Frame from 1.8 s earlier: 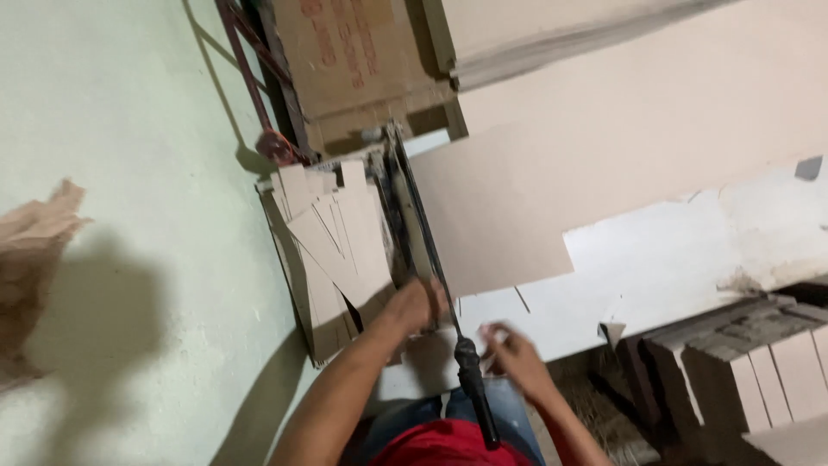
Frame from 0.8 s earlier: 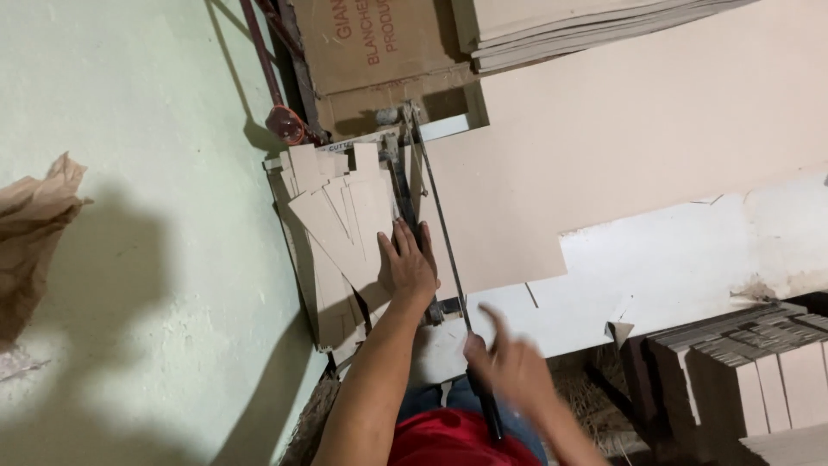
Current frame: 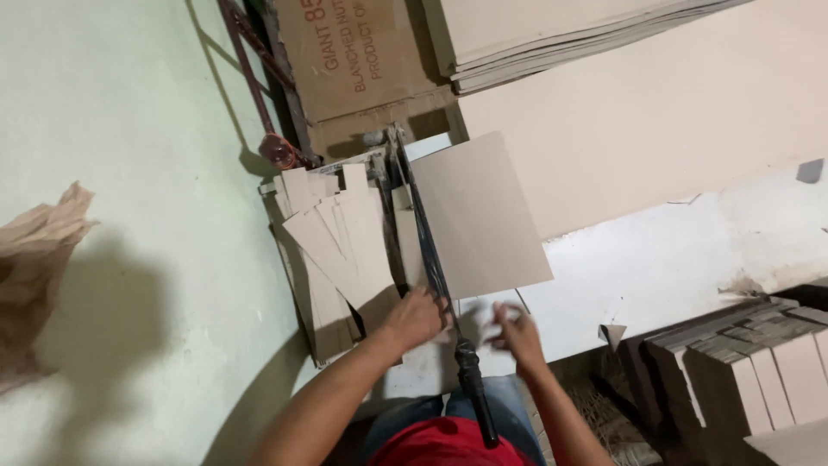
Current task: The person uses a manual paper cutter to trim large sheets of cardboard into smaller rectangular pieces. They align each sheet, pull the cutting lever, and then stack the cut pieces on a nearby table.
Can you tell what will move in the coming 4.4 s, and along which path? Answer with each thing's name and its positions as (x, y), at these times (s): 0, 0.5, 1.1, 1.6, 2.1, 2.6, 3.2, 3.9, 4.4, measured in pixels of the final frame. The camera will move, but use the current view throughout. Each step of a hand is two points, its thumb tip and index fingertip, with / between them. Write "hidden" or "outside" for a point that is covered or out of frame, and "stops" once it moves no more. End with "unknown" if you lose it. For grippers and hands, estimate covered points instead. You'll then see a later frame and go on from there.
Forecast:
beige cardboard sheet: (480, 215) (468, 229) (464, 224) (476, 223) (476, 223) (477, 244) (452, 226) (455, 230) (461, 233)
left hand: (438, 323)/(434, 325) (424, 289)/(423, 256) (430, 292)/(409, 242) (427, 294)/(417, 235) (433, 280)/(424, 288) (415, 311)/(414, 297) (434, 293)/(408, 241) (422, 297)/(413, 237) (432, 296)/(413, 234)
right hand: (495, 311)/(502, 314) (498, 292)/(497, 302) (441, 385)/(473, 330) (462, 366)/(472, 332) (487, 327)/(489, 319) (533, 296)/(536, 278) (493, 304)/(514, 271) (454, 391)/(469, 343) (457, 376)/(470, 335)

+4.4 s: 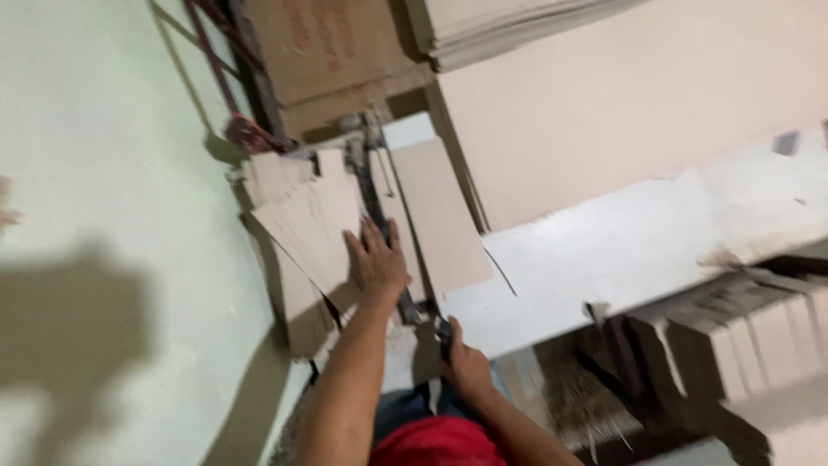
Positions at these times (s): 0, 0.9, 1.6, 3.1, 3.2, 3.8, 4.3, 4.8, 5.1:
paper cutter lever with black handle: (431, 287) (435, 303) stops
beige cardboard sheet: (441, 216) (441, 216) (429, 230) (431, 211) (428, 208) (436, 215) (444, 209) (409, 220) (411, 219)
left hand: (415, 279)/(393, 217) (399, 261)/(410, 265) (390, 292)/(400, 257) (409, 308)/(403, 307) (396, 319)/(395, 321) (390, 297)/(393, 288) (393, 295)/(395, 279) (414, 282)/(397, 229) (408, 282)/(388, 234)
right hand: (443, 359)/(454, 317) (466, 301)/(470, 288) (470, 284)/(470, 273) (452, 277)/(469, 263) (442, 274)/(469, 241) (456, 262)/(470, 251) (465, 242)/(468, 240) (437, 253)/(439, 250) (450, 267)/(451, 257)

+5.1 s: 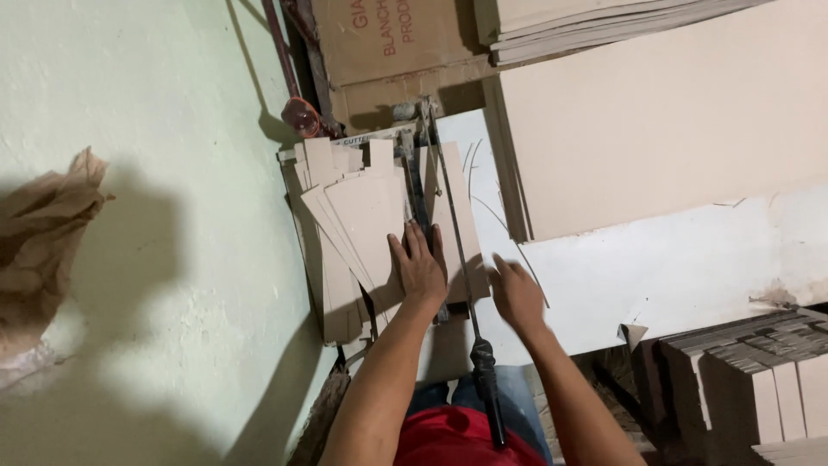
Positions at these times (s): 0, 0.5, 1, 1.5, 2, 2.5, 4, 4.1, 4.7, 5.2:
paper cutter lever with black handle: (471, 308) (466, 291) (472, 309) (472, 309) (472, 309) (472, 309) (473, 318) (472, 323) (468, 301) (468, 301)
beige cardboard sheet: (454, 223) (468, 222) (468, 222) (461, 223) (446, 225) (445, 219) (420, 253) (421, 279) hidden hidden
bunch of thin cardboard trimmings: (481, 205) (481, 205) (481, 205) (481, 205) (481, 205) (481, 205) (481, 205) (481, 205) (481, 205) (465, 204)
left hand: (443, 285)/(428, 234) (445, 288)/(436, 226) (449, 306)/(449, 310) (417, 325)/(419, 318) (425, 282)/(433, 263) (441, 278)/(428, 231) (427, 329)/(444, 319) (420, 332)/(434, 322) (339, 287)/(299, 265) outside/(400, 460)
right hand: (489, 275)/(490, 265) (468, 361)/(481, 321) (496, 302)/(498, 296) (475, 259)/(487, 256) (463, 260)/(466, 257) (472, 264)/(466, 256) (468, 389)/(480, 344) (467, 392)/(480, 345) (500, 353)/(503, 329) (460, 245)/(487, 204)

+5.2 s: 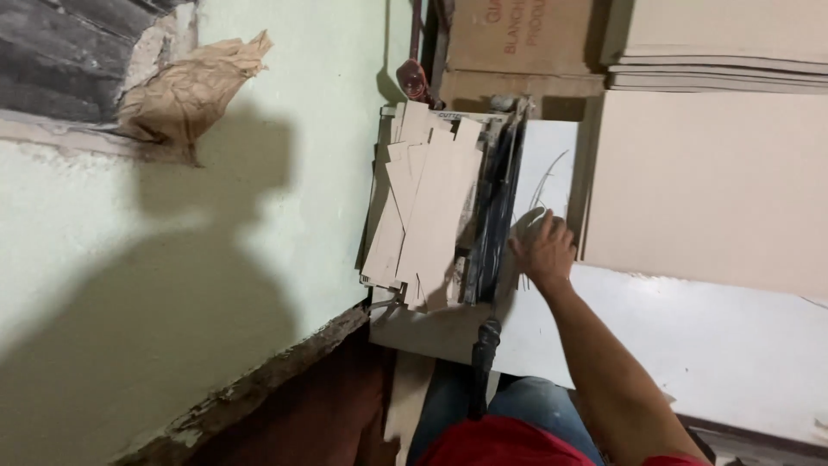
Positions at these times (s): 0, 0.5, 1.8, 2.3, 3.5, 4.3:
bunch of thin cardboard trimmings: (534, 217) (539, 255) hidden hidden hidden hidden
left hand: (393, 419)/(386, 408) (411, 418)/(391, 393) (437, 400)/(435, 377) (429, 414)/(425, 390) (413, 220)/(383, 202) (403, 230)/(381, 201)
right hand: (512, 240)/(552, 211) (557, 278)/(558, 264) outside outside (426, 207)/(458, 217) (419, 206)/(442, 218)

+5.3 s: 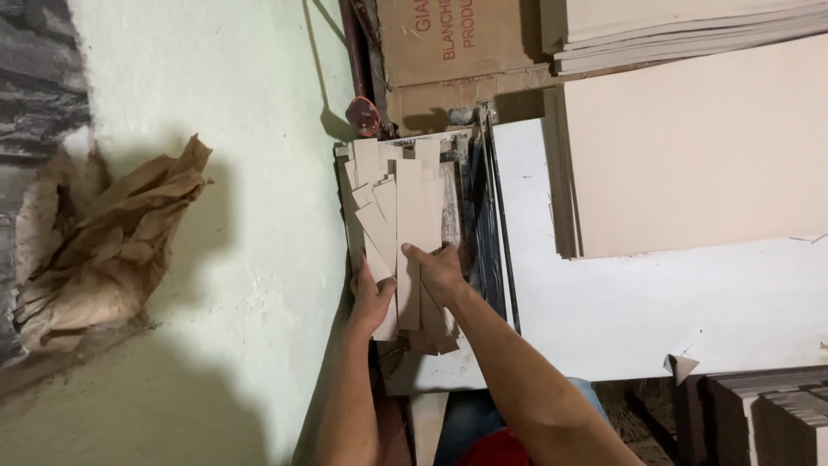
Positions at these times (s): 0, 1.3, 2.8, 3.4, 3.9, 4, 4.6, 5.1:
bundle of cardboard strips: (404, 243) (440, 236) (391, 278) (398, 303) (403, 320) (401, 324) (609, 381) (754, 341)
left hand: (393, 278)/(360, 253) (390, 286)/(364, 257) (372, 275)/(377, 279) (385, 302)/(386, 302) (385, 327)/(391, 319) (384, 331)/(396, 321) (618, 410)/(540, 344) (752, 396)/(718, 310)
right hand: (407, 246)/(440, 250) (456, 213)/(492, 195) (380, 279)/(425, 266) (389, 310)/(434, 298) (395, 344)/(448, 310) (392, 352)/(445, 309) outside/(726, 369) (738, 406)/(733, 347)

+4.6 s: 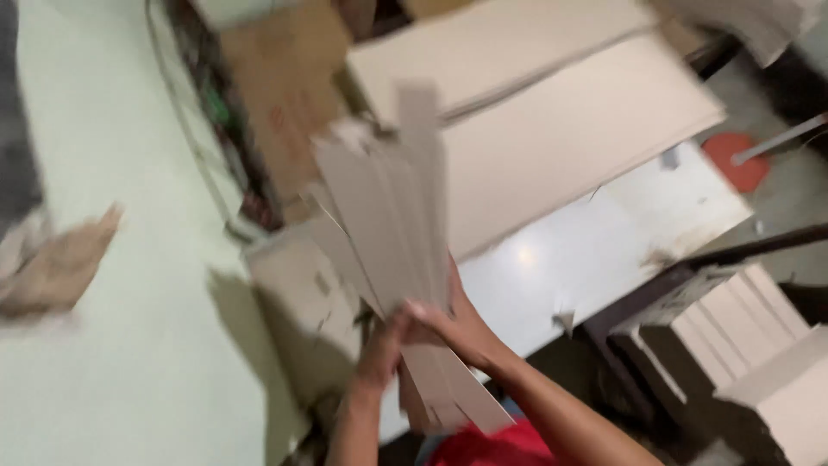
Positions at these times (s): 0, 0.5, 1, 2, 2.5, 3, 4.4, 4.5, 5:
bundle of cardboard strips: (401, 265) (552, 255) (518, 258) (520, 260) (519, 253) (520, 258) (597, 269) (589, 269) (598, 260)
left hand: (418, 284)/(391, 292) (559, 286)/(517, 244) (523, 290)/(522, 242) (523, 289)/(518, 243) (525, 281)/(509, 244) (520, 295)/(517, 253) (601, 290)/(570, 234) (596, 295)/(561, 237) (602, 294)/(566, 226)
right hand: (394, 289)/(438, 222) (558, 298)/(555, 272) (572, 306)/(572, 281) (532, 285)/(526, 249) (517, 281)/(513, 244) (528, 280)/(523, 246) (597, 285)/(598, 224) (602, 297)/(590, 230) (676, 284)/(661, 222)

